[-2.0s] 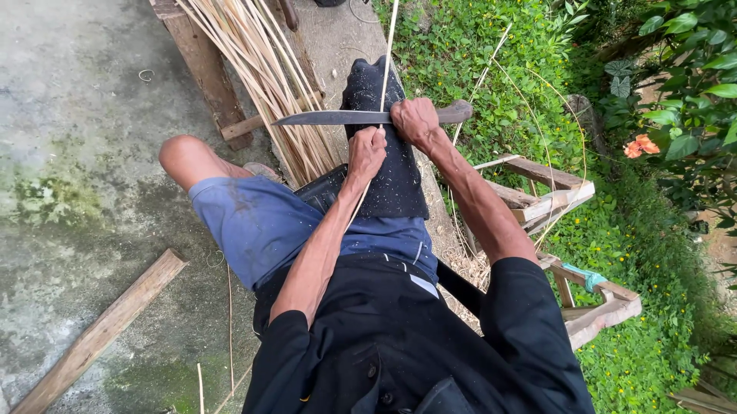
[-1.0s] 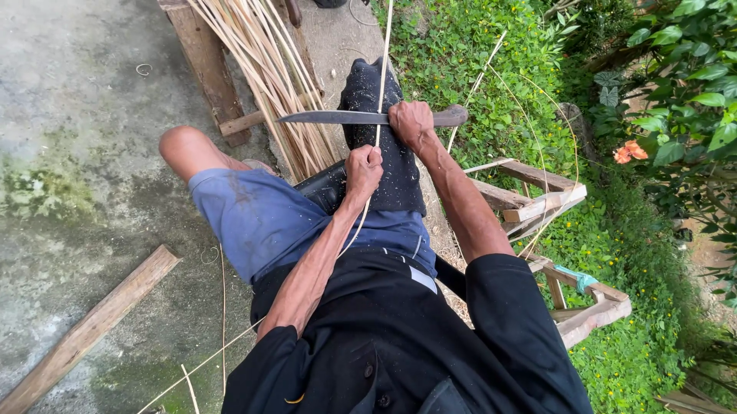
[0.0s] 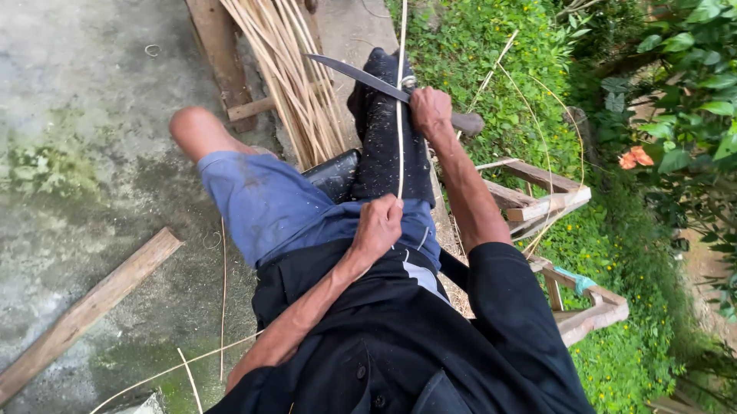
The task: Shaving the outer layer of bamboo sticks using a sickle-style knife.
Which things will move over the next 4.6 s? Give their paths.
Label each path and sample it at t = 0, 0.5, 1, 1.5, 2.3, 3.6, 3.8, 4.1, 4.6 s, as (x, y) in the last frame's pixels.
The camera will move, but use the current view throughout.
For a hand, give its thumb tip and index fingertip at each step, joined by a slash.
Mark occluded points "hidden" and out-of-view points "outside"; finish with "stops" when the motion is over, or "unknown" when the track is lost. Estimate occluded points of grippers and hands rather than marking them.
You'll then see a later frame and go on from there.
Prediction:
thin bamboo strip: (400, 195) (381, 176) (376, 180) (378, 183) (386, 183) (358, 180) (338, 195) (347, 187) (375, 170)
left hand: (399, 199)/(393, 210) (395, 136)/(390, 152) (386, 133)/(388, 150) (386, 148)/(388, 165) (387, 174)/(386, 186) (371, 144)/(370, 149) (330, 222)/(331, 208) (343, 191)/(339, 198) (395, 110)/(397, 124)

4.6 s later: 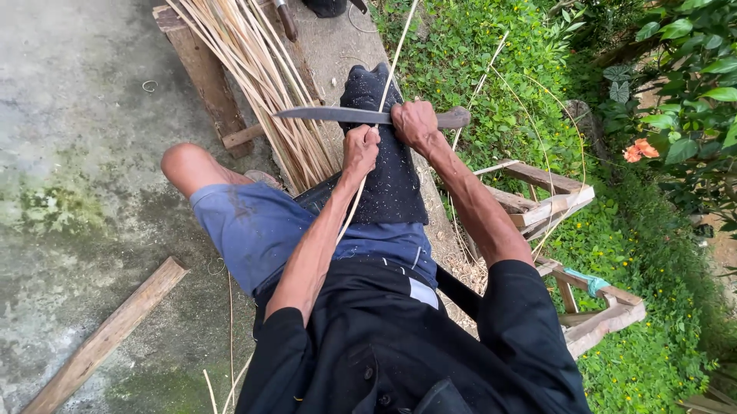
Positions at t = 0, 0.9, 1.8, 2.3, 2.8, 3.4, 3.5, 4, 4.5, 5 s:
long knife with wooden handle: (372, 117) (371, 121) (371, 113) (402, 91) (371, 123) (369, 116) (369, 118) (373, 109) (428, 64) (388, 61)
thin bamboo strip: (360, 190) (365, 210) (356, 219) (344, 228) (368, 197) (364, 214) (361, 221) (338, 243) (359, 156) (376, 150)
left hand: (375, 129)/(378, 142) (372, 154)/(370, 171) (354, 216)/(360, 233) (340, 232)/(344, 249) (374, 139)/(377, 155) (368, 169)/(373, 184) (366, 184)/(370, 200) (331, 246)/(334, 263) (361, 141)/(364, 149) (376, 152)/(372, 162)
right hand: (401, 116)/(408, 121) (392, 113)/(401, 124) (394, 107)/(405, 124) (414, 115)/(411, 113) (399, 119)/(405, 121) (392, 112)/(401, 122) (391, 111)/(401, 121) (395, 111)/(402, 118) (412, 82)/(420, 100) (384, 81)/(393, 98)

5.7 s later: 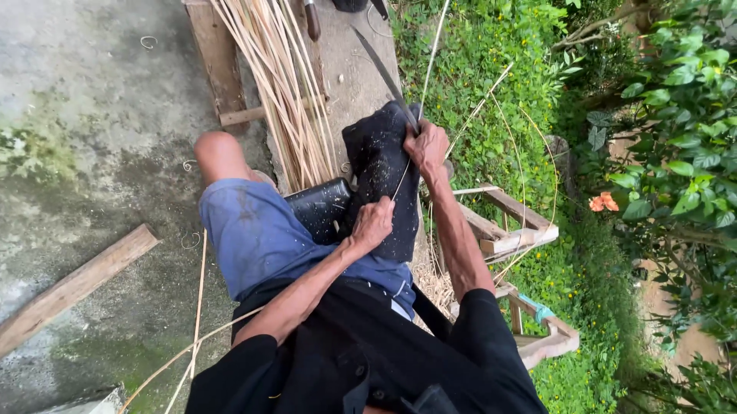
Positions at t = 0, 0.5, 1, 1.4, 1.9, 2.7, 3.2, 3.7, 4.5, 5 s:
long knife with wooden handle: (400, 100) (423, 139) (393, 144) (393, 140) (389, 156) (391, 146) (392, 141) (393, 154) stops
thin bamboo strip: (393, 199) (374, 211) (347, 230) (352, 229) (359, 235) (358, 246) (353, 246) (361, 234) (359, 236) (366, 232)
left hand: (394, 203)/(386, 210) (391, 167)/(393, 183) (338, 242)/(339, 237) (373, 190)/(369, 205) (390, 165)/(389, 177) (388, 182)/(383, 193) (390, 174)/(381, 185) (394, 173)/(385, 185) stops
right hand: (408, 122)/(415, 129) (426, 150)/(429, 160) (416, 160)/(421, 166) (415, 165)/(420, 165) (421, 163)/(424, 159) (412, 151)/(416, 155) (418, 158)/(421, 155) (416, 156)/(421, 159) (411, 166)/(418, 159) (410, 168)/(418, 160)

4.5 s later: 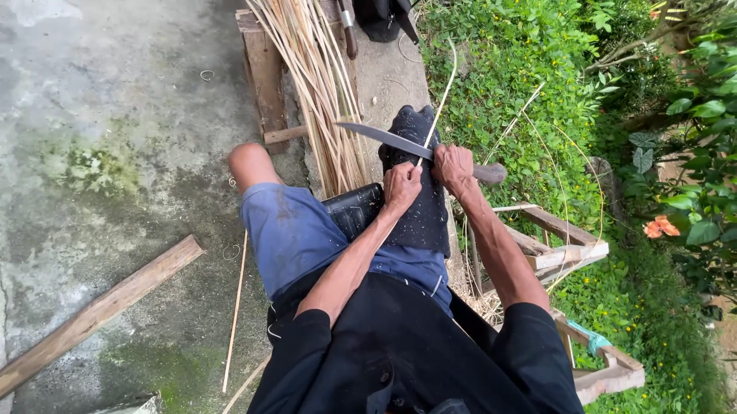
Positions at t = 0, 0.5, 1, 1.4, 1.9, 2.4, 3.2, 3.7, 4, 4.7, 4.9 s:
thin bamboo strip: (389, 230) (396, 226) (391, 229) (390, 241) (387, 247) (384, 240) (392, 234) (393, 233) (394, 227) stops
left hand: (419, 165)/(411, 178) (423, 165)/(414, 177) (419, 168)/(410, 181) (417, 174)/(410, 187) (408, 191)/(404, 204) (385, 237)/(381, 249) (422, 166)/(414, 180) (426, 161)/(420, 172) (428, 171)/(424, 177) (422, 166)/(413, 176) (423, 167)/(416, 177)
right hand: (438, 167)/(445, 161) (437, 169)/(445, 161) (439, 158)/(445, 161) (437, 154)/(444, 161) (434, 151)/(440, 162) (444, 167)/(450, 171) (443, 159)/(449, 156) (446, 150)/(449, 148) (449, 158)/(455, 154) stops

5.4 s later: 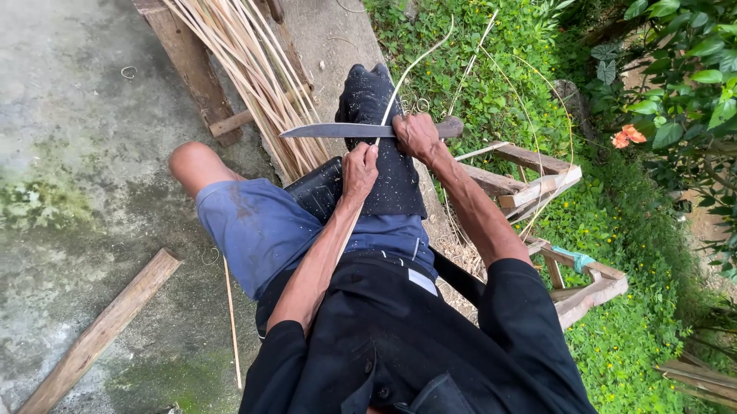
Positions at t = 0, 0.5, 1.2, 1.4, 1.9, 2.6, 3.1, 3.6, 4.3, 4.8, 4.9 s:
long knife with wooden handle: (372, 131) (372, 129) (368, 127) (370, 125) (372, 125) (376, 115) (474, 107) (436, 117) (384, 113) (376, 127) (377, 127)
thin bamboo strip: (356, 215) (352, 224) (351, 234) (351, 234) (352, 235) (357, 231) (346, 214) (361, 170) (350, 186) (368, 179) (370, 178)
left hand: (374, 145)/(371, 156) (372, 152)/(369, 165) (363, 175)/(361, 189) (362, 182)/(362, 199) (359, 203)/(355, 218) (352, 239)/(350, 249) (346, 221)/(345, 220) (380, 120)/(381, 129) (352, 176)/(355, 184) (381, 137)/(378, 148) (381, 137)/(378, 149)
right hand: (403, 134)/(406, 130) (401, 128)/(406, 131) (392, 120)/(402, 132) (392, 120)/(403, 131) (396, 120)/(406, 131) (395, 116)/(400, 126) (466, 116)/(465, 118) (443, 129)/(434, 131) (408, 123)/(413, 129) stops

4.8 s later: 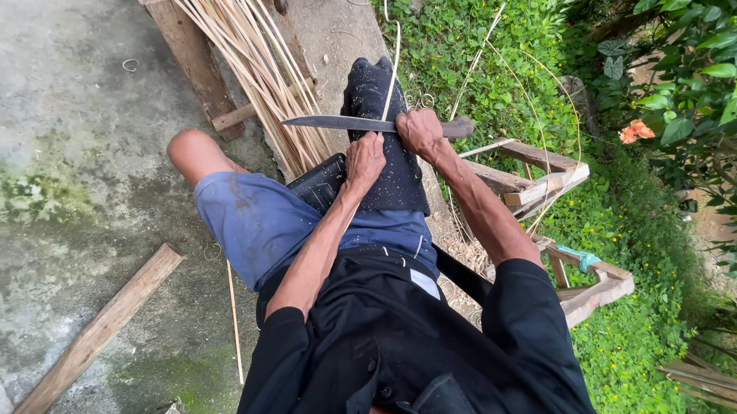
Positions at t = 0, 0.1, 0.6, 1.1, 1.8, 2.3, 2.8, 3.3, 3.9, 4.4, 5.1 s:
long knife with wooden handle: (378, 125) (378, 126) (376, 127) (373, 125) (373, 126) (406, 123) (406, 118) (386, 113) (375, 124) stops
thin bamboo strip: (368, 178) (370, 177) (368, 185) (365, 187) (354, 210) (351, 194) (364, 166) (359, 167) (361, 176) (365, 178) (367, 180)
left hand: (381, 136)/(378, 147) (382, 136)/(379, 148) (373, 151)/(376, 160) (366, 173)/(370, 182) (351, 218)/(355, 226) (350, 198)/(351, 202) (378, 115)/(374, 129) (358, 160)/(359, 173) (376, 142)/(381, 150) (378, 138)/(373, 149) (372, 151)/(375, 167)

